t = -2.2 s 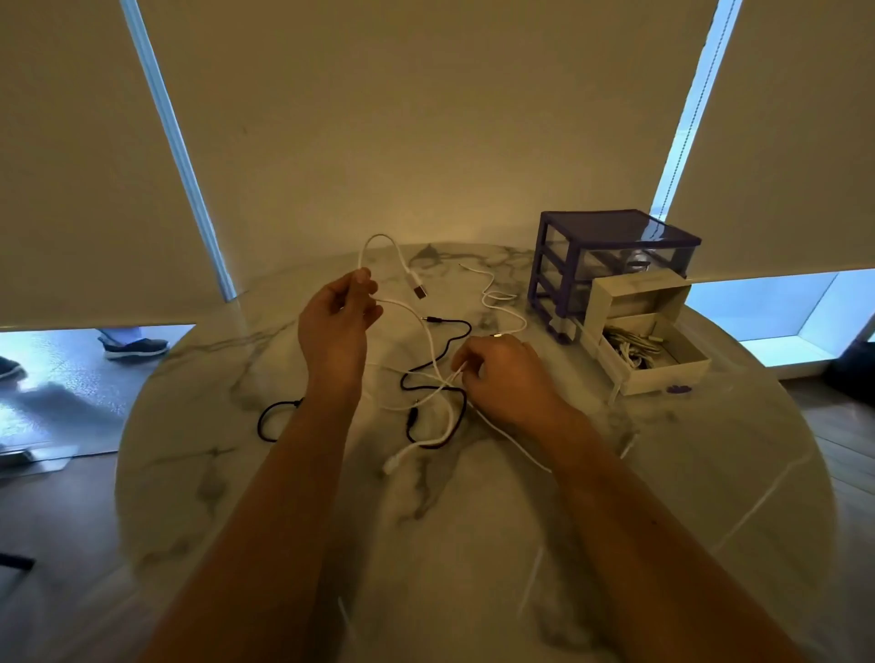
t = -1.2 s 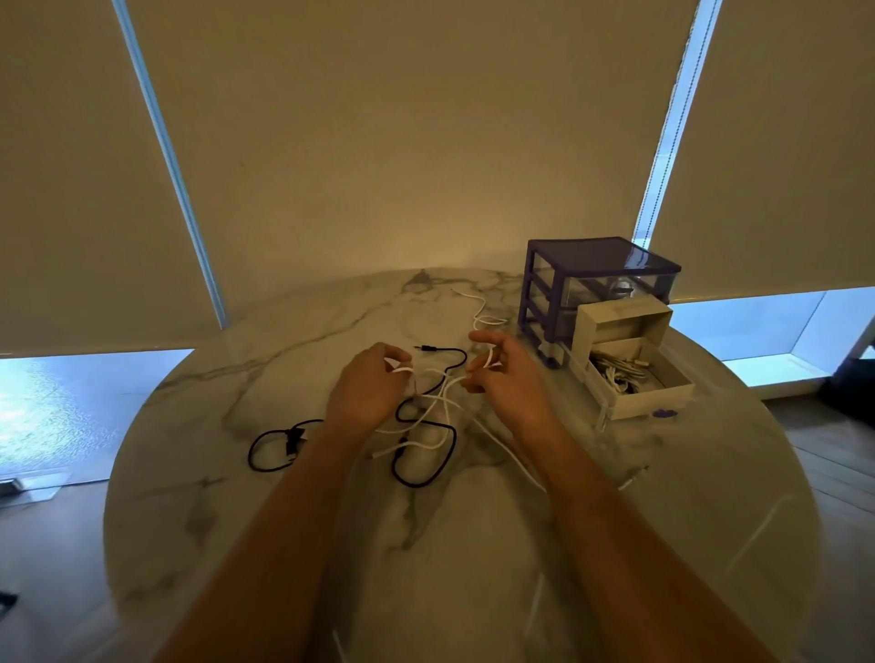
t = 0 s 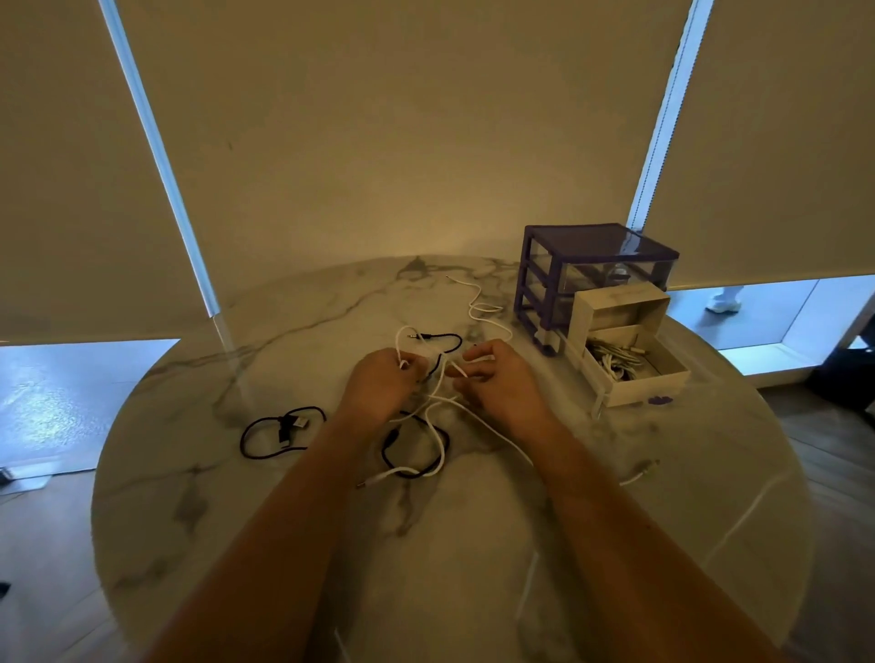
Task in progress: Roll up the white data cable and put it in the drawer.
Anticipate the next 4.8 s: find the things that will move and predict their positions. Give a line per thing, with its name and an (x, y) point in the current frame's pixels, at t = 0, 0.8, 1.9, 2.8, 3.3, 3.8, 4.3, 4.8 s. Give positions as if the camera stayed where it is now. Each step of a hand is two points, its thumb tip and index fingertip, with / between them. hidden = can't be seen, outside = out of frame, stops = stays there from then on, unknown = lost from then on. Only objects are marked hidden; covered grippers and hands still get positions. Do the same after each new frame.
white USB data cable: (437, 383) (434, 342) (418, 237) (472, 233) (442, 243) (411, 313) (441, 223) (419, 226)
left hand: (423, 354)/(422, 369) (429, 325)/(431, 322) (428, 190)/(439, 190) (454, 280)/(459, 257) (316, 162)/(347, 164) (400, 217)/(425, 222) (408, 213)/(432, 242) (351, 169)/(370, 222)
right hand: (458, 386)/(463, 363) (425, 371)/(445, 375) (427, 334)/(461, 294) (504, 233)/(495, 229) (543, 279)/(535, 278) (422, 319)/(423, 300) (469, 222)/(455, 237) (466, 251)/(460, 289)

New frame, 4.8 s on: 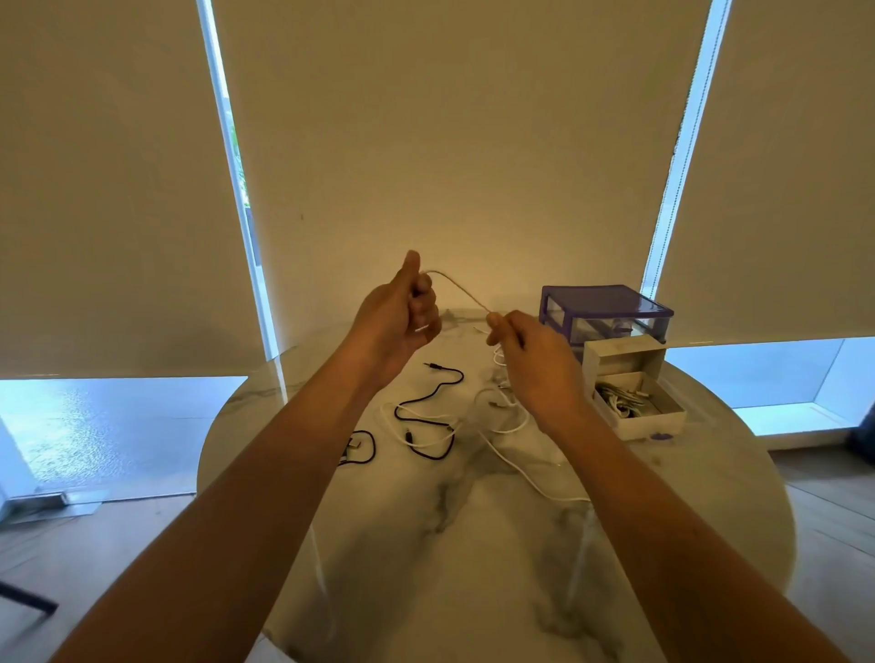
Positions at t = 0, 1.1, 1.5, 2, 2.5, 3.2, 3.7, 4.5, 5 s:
white USB data cable: (462, 291) (464, 300) (441, 299) (427, 309) (423, 325) (430, 327) (429, 344) (447, 355) (454, 356)
left hand: (417, 253)/(430, 289) (444, 298)/(445, 331) (411, 301)/(396, 323) (388, 269)/(414, 259) (418, 288)/(437, 285) (418, 321)/(407, 336) (417, 323)/(403, 347) (435, 332)/(429, 359) (444, 334)/(444, 360)
right hand: (496, 309)/(491, 337) (473, 292)/(484, 288) (501, 305)/(491, 317) (454, 339)/(448, 361) (455, 320)/(435, 342) (489, 361)/(467, 361) (499, 353)/(480, 365) (441, 355)/(439, 360) (459, 349)/(454, 362)

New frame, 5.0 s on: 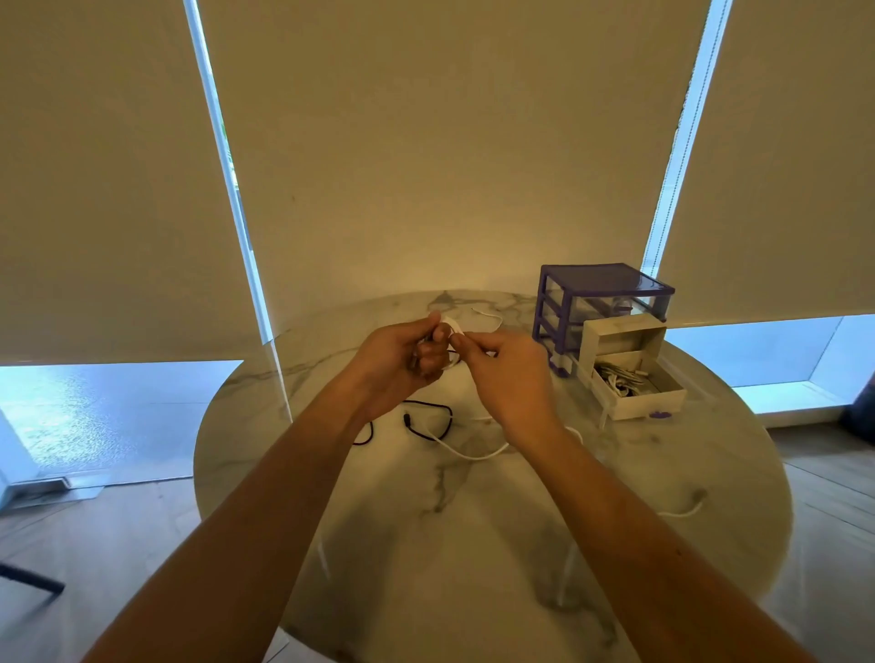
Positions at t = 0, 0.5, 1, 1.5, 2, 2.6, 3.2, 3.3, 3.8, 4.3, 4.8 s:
white USB data cable: (451, 335) (453, 351) (456, 347) (448, 361) (448, 366) (456, 351) (450, 350) (452, 351) (426, 317) (429, 309) (466, 315)
left hand: (440, 313)/(441, 340) (440, 321)/(450, 328) (425, 321)/(429, 325) (427, 350)/(432, 354) (455, 336)/(455, 332) (452, 342)/(456, 328) (438, 343)/(446, 349) (438, 349)/(447, 347) (406, 314)/(416, 314) (410, 310)/(421, 312) (449, 316)/(460, 317)
right hand: (456, 328)/(451, 342) (464, 336)/(459, 347) (474, 332)/(472, 347) (467, 348)/(473, 363) (456, 356)/(456, 369) (464, 342)/(462, 349) (463, 339)/(461, 343) (467, 338)/(465, 342) (466, 378)/(455, 372) (501, 370)/(490, 377) (498, 333)/(486, 341)

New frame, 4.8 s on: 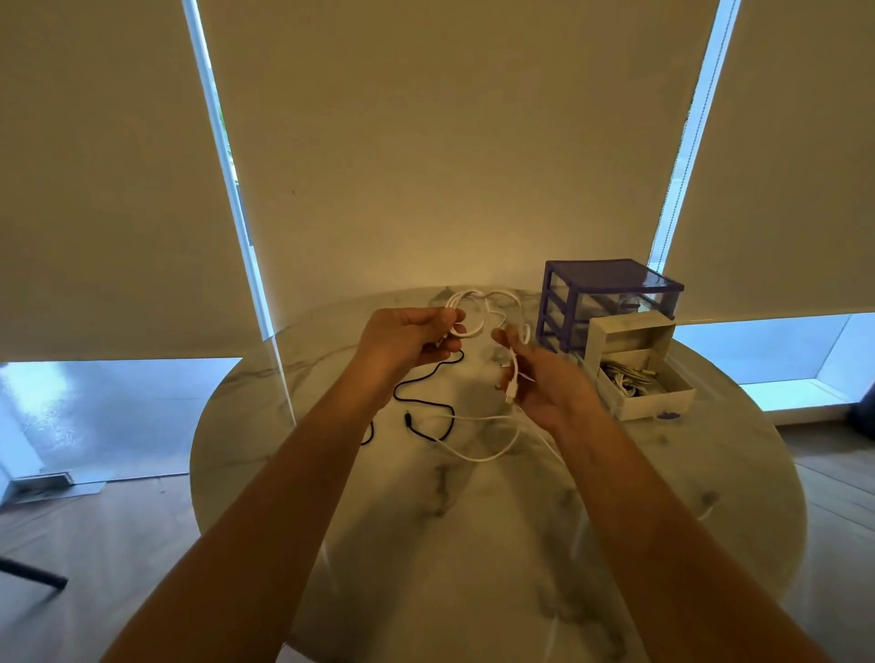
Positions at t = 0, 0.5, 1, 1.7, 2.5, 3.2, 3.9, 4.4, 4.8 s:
white USB data cable: (469, 312) (499, 322) (503, 342) (463, 337) (400, 313) (427, 321) (448, 320) (459, 340) (451, 340)
left hand: (452, 313)/(463, 314) (482, 320)/(490, 321) (487, 342)/(495, 341) (450, 337)/(452, 334) (386, 316)/(387, 314) (415, 323)/(412, 319) (435, 324)/(443, 320) (444, 340)/(461, 346) (431, 326)/(439, 343)
right hand: (502, 330)/(489, 338) (531, 300)/(525, 304) (534, 317)/(529, 319) (472, 351)/(456, 337) (529, 383)/(513, 375) (513, 395)/(478, 370) (469, 323)/(460, 338) (481, 338)/(476, 351) (476, 342)/(467, 347)

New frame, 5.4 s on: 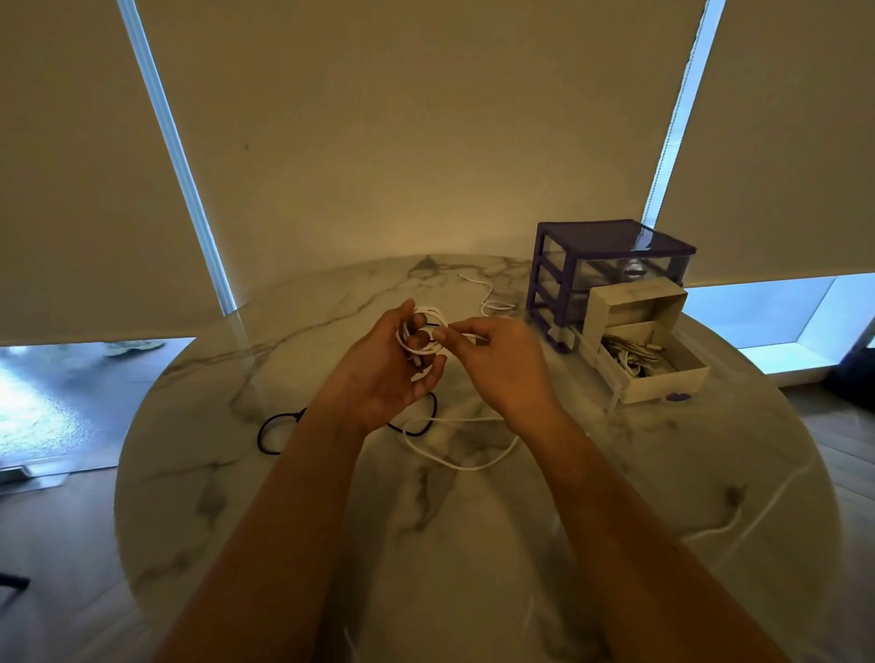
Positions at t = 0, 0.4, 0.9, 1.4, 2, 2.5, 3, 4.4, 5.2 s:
white USB data cable: (422, 332) (433, 316) (441, 318) (418, 308) (391, 294) (447, 308) (444, 308) (406, 294) (432, 324)
left hand: (417, 302)/(425, 325) (413, 306)/(448, 296) (425, 304)/(445, 320) (400, 293)/(414, 295) (370, 291)/(387, 291) (428, 311)/(439, 307) (427, 304)/(438, 303) (389, 290)/(399, 291) (410, 298)/(426, 334)
right hand: (435, 323)/(439, 323) (450, 311)/(450, 311) (458, 309)/(456, 309) (461, 323)/(449, 316) (488, 339)/(481, 324) (485, 308)/(468, 302) (460, 317)/(440, 307) (415, 403)/(415, 354) (450, 322)/(455, 327)

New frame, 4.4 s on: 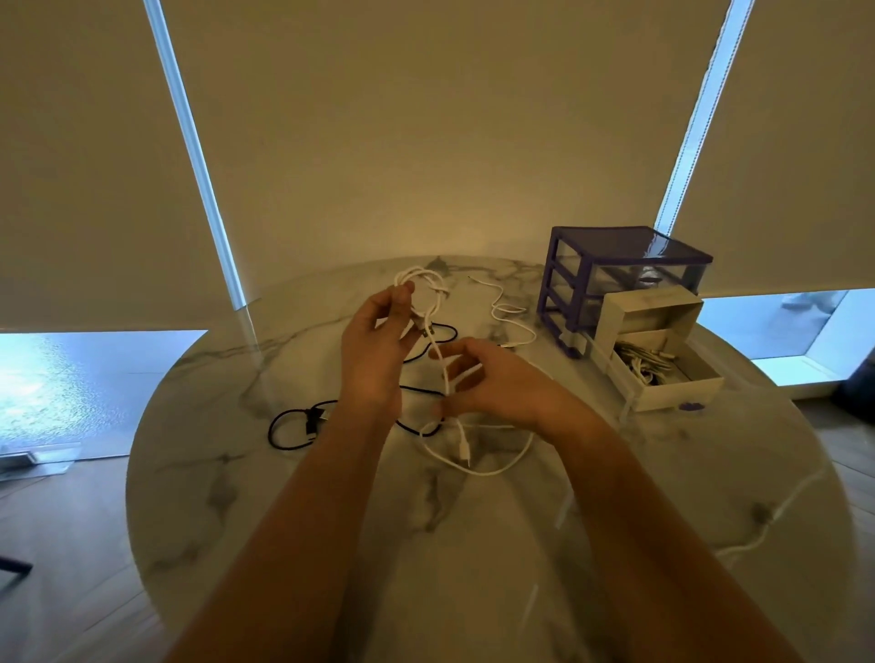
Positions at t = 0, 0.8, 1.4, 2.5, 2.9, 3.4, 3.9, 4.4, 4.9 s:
white USB data cable: (421, 294) (447, 324) (448, 326) (446, 348) (449, 349) (463, 354) (468, 345) (466, 334) (425, 322)
left hand: (405, 289)/(415, 290) (425, 298)/(441, 334) (439, 289)/(458, 328) (449, 312)/(468, 337) (442, 321)/(467, 328) (456, 328)/(480, 333) (458, 322)/(482, 329) (447, 315)/(466, 309) (407, 297)/(425, 289)
right hand: (427, 404)/(428, 354) (464, 324)/(469, 328) (482, 313)/(478, 313) (483, 319)/(479, 298) (509, 317)/(507, 307) (507, 325)/(505, 315) (494, 328)/(488, 324) (442, 351)/(448, 332) (438, 403)/(432, 361)

